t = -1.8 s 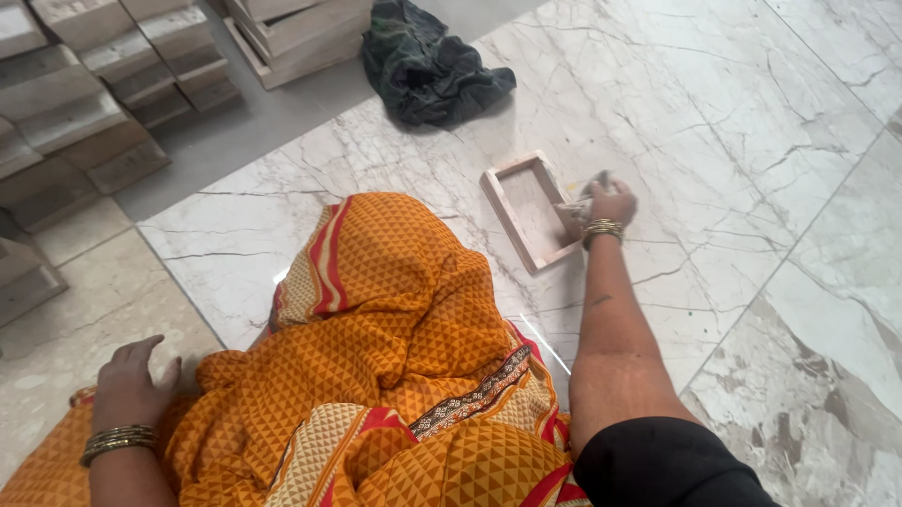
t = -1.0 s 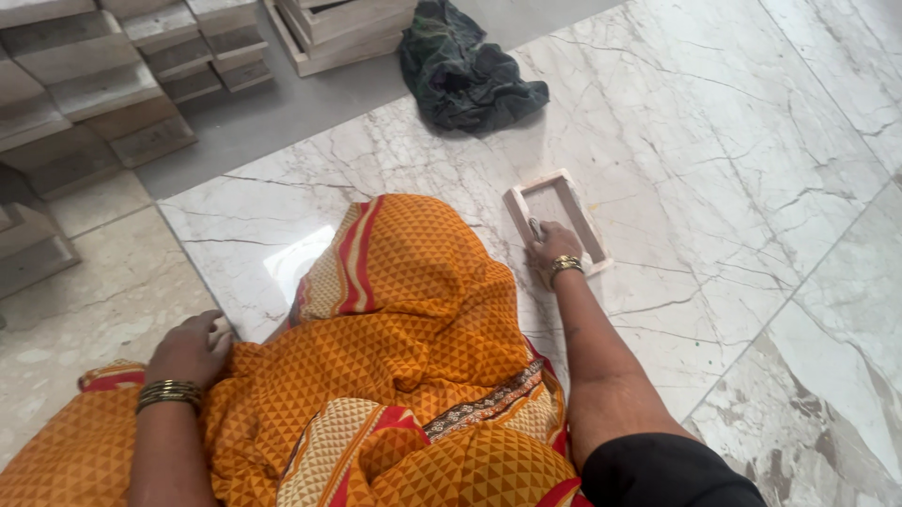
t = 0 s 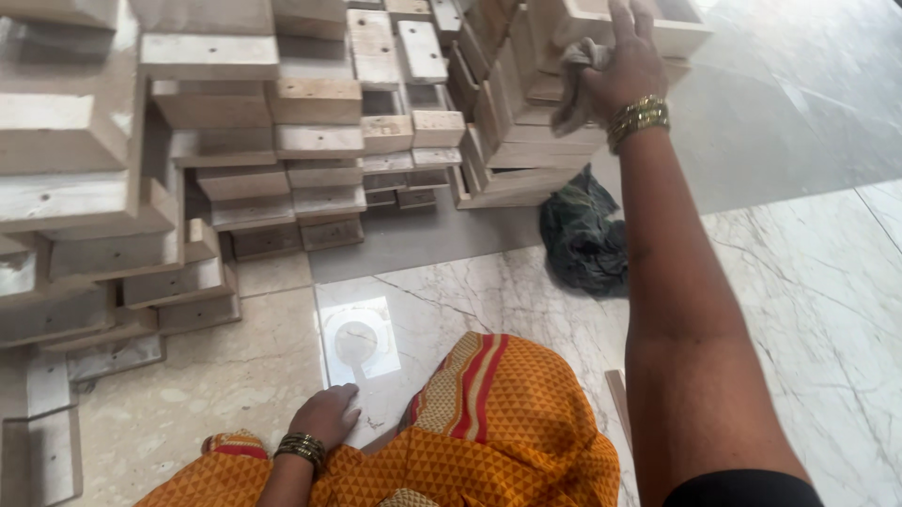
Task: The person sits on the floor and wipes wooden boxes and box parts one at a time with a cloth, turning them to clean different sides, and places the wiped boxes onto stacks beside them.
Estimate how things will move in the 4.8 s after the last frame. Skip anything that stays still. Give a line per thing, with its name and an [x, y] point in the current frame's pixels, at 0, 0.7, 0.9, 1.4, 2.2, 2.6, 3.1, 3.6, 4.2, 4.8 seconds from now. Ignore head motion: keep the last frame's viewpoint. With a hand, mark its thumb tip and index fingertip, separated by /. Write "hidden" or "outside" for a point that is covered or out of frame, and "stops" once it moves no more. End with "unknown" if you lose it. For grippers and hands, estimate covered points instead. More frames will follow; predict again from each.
light grey wiping cloth: [576, 85] [508, 240] [413, 335] [388, 338] [353, 342] [333, 328] [345, 308] [338, 327] [348, 322] [334, 347]
shallow wooden box: [634, 21] [500, 136] [396, 265] [375, 313] stops
left hand: [357, 410]/[355, 391] [360, 412]/[356, 393] [355, 416]/[348, 402] [353, 422]/[342, 407] [332, 332]/[354, 321] [322, 351]/[312, 314] [324, 319]/[308, 314] [327, 321]/[325, 319] [318, 319]/[314, 304] [324, 330]/[306, 315]
right hand: [589, 61]/[617, 9] [501, 233]/[499, 205] [418, 324]/[407, 302] [369, 377]/[368, 359] [351, 344]/[337, 327] [354, 305]/[342, 283] [357, 301]/[359, 288] [341, 314]/[343, 294] [353, 305]/[349, 309] [339, 329]/[330, 318]

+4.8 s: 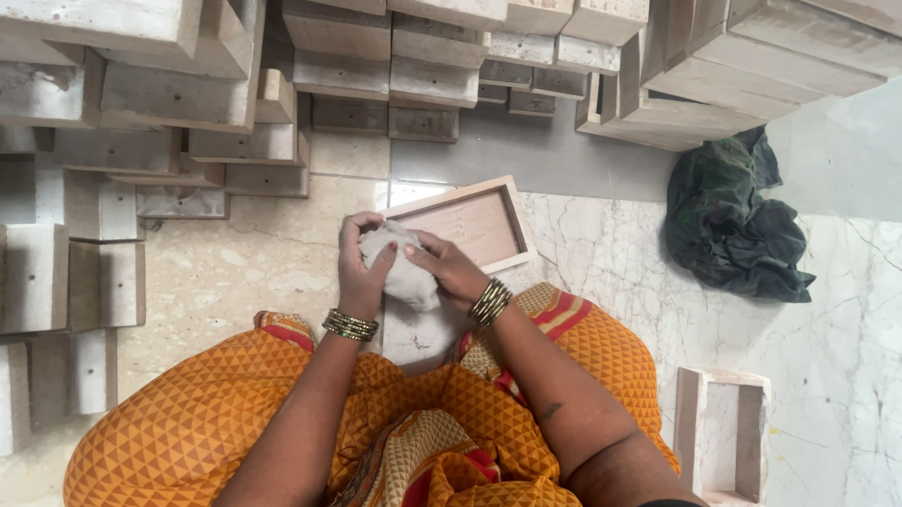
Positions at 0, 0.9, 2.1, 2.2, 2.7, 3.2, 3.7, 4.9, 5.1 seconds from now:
light grey wiping cloth: [400, 265] [428, 242] [443, 274] [413, 275] [413, 247] [407, 257] [397, 239] [506, 242] [478, 248]
shallow wooden box: [459, 232] [438, 243] [435, 259] [434, 259] [436, 267] [452, 269] [450, 267] [445, 258] [425, 245]
left hand: [394, 245]/[378, 221] [418, 279]/[361, 222] [374, 272]/[353, 224] [375, 272]/[353, 224] [369, 271]/[358, 227] [387, 278]/[372, 234] [381, 274]/[364, 236] [387, 276]/[355, 226] [372, 269]/[338, 220]
right hand: [410, 247]/[402, 228] [436, 267]/[425, 232] [451, 281]/[448, 268] [424, 280]/[419, 267] [419, 252]/[422, 245] [411, 263]/[413, 258] [407, 252]/[405, 246] [509, 242]/[511, 225] [477, 262]/[478, 242]

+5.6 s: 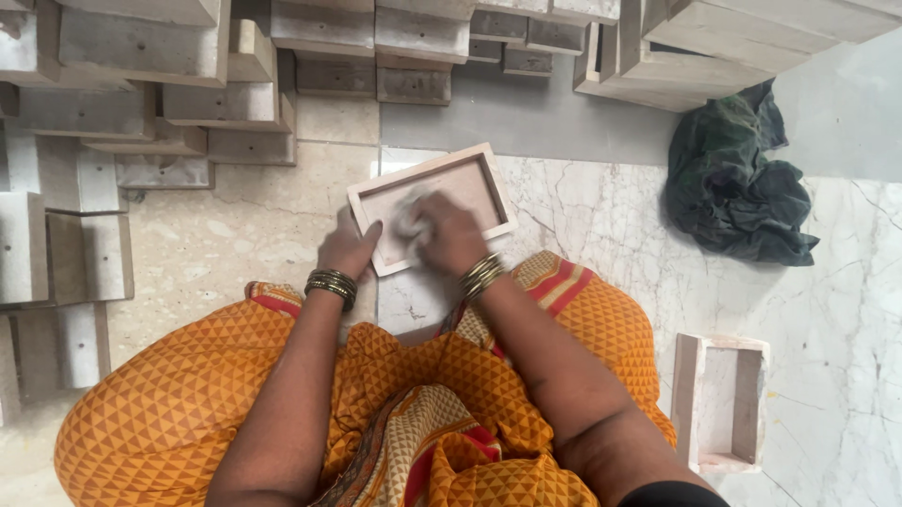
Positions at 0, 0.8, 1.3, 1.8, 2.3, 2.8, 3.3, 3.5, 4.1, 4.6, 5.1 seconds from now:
light grey wiping cloth: [411, 220] [447, 175] [437, 201] [400, 257] [436, 239] [407, 200] [426, 191] [404, 241] [406, 243] [501, 155] [533, 162]
shallow wooden box: [431, 208] [419, 201] [383, 181] [389, 176] [394, 183] [431, 215] [433, 225] [434, 223] [433, 217] [428, 210] [424, 192]
left hand: [376, 229]/[348, 203] [374, 234]/[355, 204] [380, 238]/[352, 216] [381, 240]/[351, 214] [388, 245]/[356, 212] [393, 256]/[376, 223] [388, 250]/[369, 214] [386, 249]/[369, 216] [387, 248]/[369, 215] [439, 282]/[428, 245] [427, 260]/[418, 249]
right hand: [420, 237]/[416, 214] [466, 173]/[456, 157] [451, 207]/[456, 168] [420, 258]/[419, 236] [445, 243]/[442, 227] [417, 231]/[409, 206] [424, 216]/[422, 202] [415, 259]/[407, 242] [414, 248]/[419, 238] [509, 156]/[509, 148] [547, 165]/[548, 152]

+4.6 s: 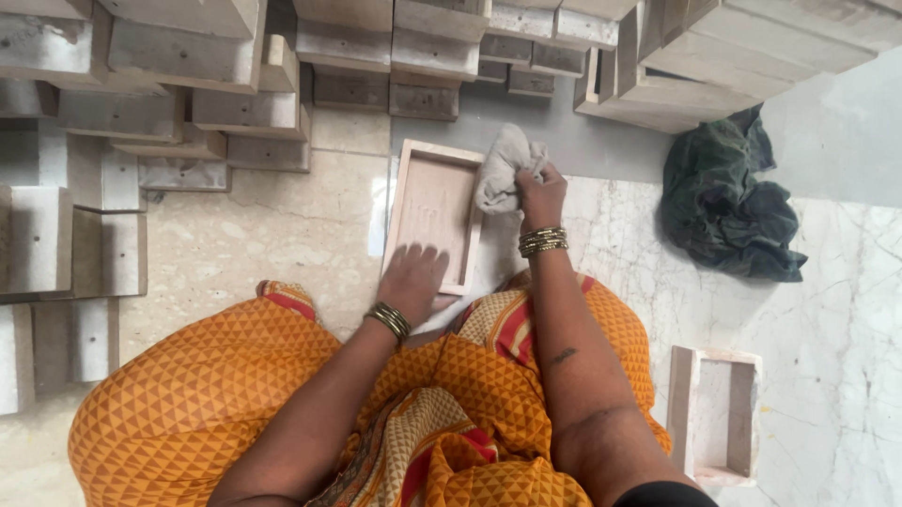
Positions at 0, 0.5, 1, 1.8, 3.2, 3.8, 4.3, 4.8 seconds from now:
light grey wiping cloth: [506, 168] [536, 174] [462, 250] [464, 278] [526, 272] [521, 285] [418, 287] [453, 277]
shallow wooden box: [435, 217] [434, 199] [384, 283] [378, 312] [448, 318] [415, 317] [382, 346] [393, 329]
left hand: [444, 286]/[434, 251] [434, 263]/[426, 252] [310, 267]/[337, 263] [328, 277]/[335, 279] [414, 338]/[386, 305] [404, 335]/[384, 280] [394, 368]/[371, 305] [384, 332]/[361, 289]
right hand: [513, 168]/[514, 161] [549, 177]/[551, 165] [471, 240]/[472, 236] [454, 290]/[468, 275] [526, 265]/[529, 255] [536, 291]/[535, 273] [429, 327]/[437, 291] [456, 308]/[469, 275]

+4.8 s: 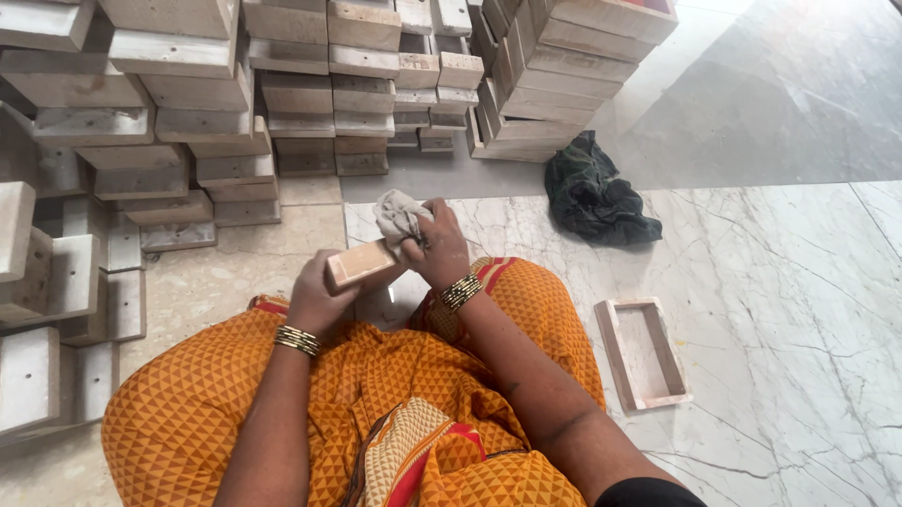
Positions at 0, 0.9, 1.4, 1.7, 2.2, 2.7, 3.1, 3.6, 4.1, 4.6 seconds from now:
light grey wiping cloth: [400, 220] [389, 227] [423, 220] [453, 220] [461, 241] [426, 225] [356, 266] [441, 224] [456, 222] [390, 263]
shallow wooden box: [366, 273] [369, 271] [384, 273] [397, 271] [392, 272] [379, 265] [397, 248] [379, 265] [387, 254] [352, 280]
left hand: [360, 286]/[338, 253] [379, 283]/[350, 267] [376, 321]/[338, 258] [372, 311]/[355, 268] [366, 295]/[350, 278] [365, 291]/[355, 260] [361, 287]/[352, 266] [355, 305]/[330, 250] [368, 288]/[341, 270] [376, 310]/[370, 279]
right hand: [407, 240]/[411, 219] [395, 251]/[397, 236] [433, 245]/[427, 223] [455, 238]/[455, 218] [462, 233]/[468, 227] [426, 246]/[425, 218] [371, 295]/[359, 262] [438, 245]/[442, 225] [450, 233]/[455, 213] [401, 304]/[383, 259]

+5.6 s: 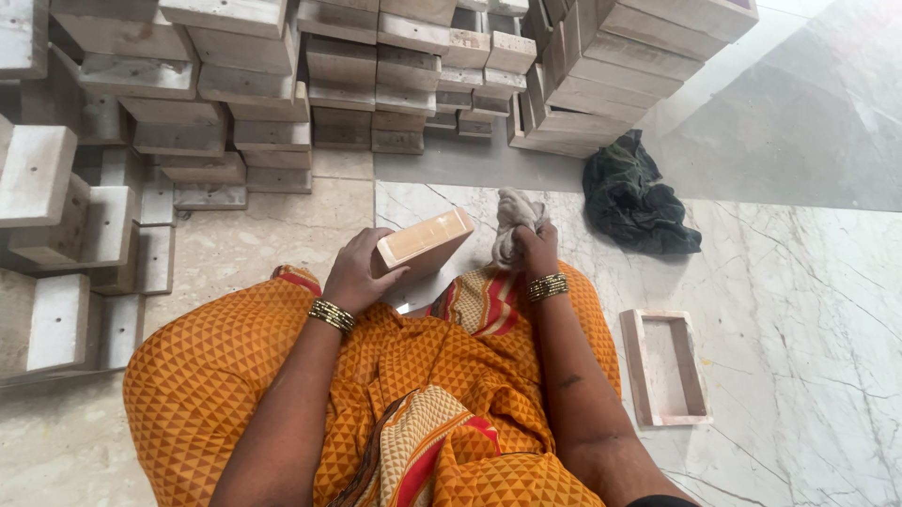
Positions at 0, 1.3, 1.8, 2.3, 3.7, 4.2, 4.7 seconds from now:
light grey wiping cloth: [514, 225] [486, 236] [480, 277] [562, 265] [705, 419] [706, 413] [698, 412]
shallow wooden box: [423, 251] [387, 228] [399, 219] [514, 228] [688, 370] stops
left hand: [405, 270]/[391, 234] [366, 240]/[340, 212] [318, 208]/[331, 206] [363, 233]/[372, 239] [403, 307]/[398, 300] [444, 318]/[437, 304] [441, 316]/[429, 306]
right hand: [514, 227]/[509, 209] [492, 220]/[496, 192] [491, 246]/[461, 229] [541, 266]/[543, 241] [705, 437]/[701, 421] [697, 425]/[699, 413] [689, 422]/[692, 413]

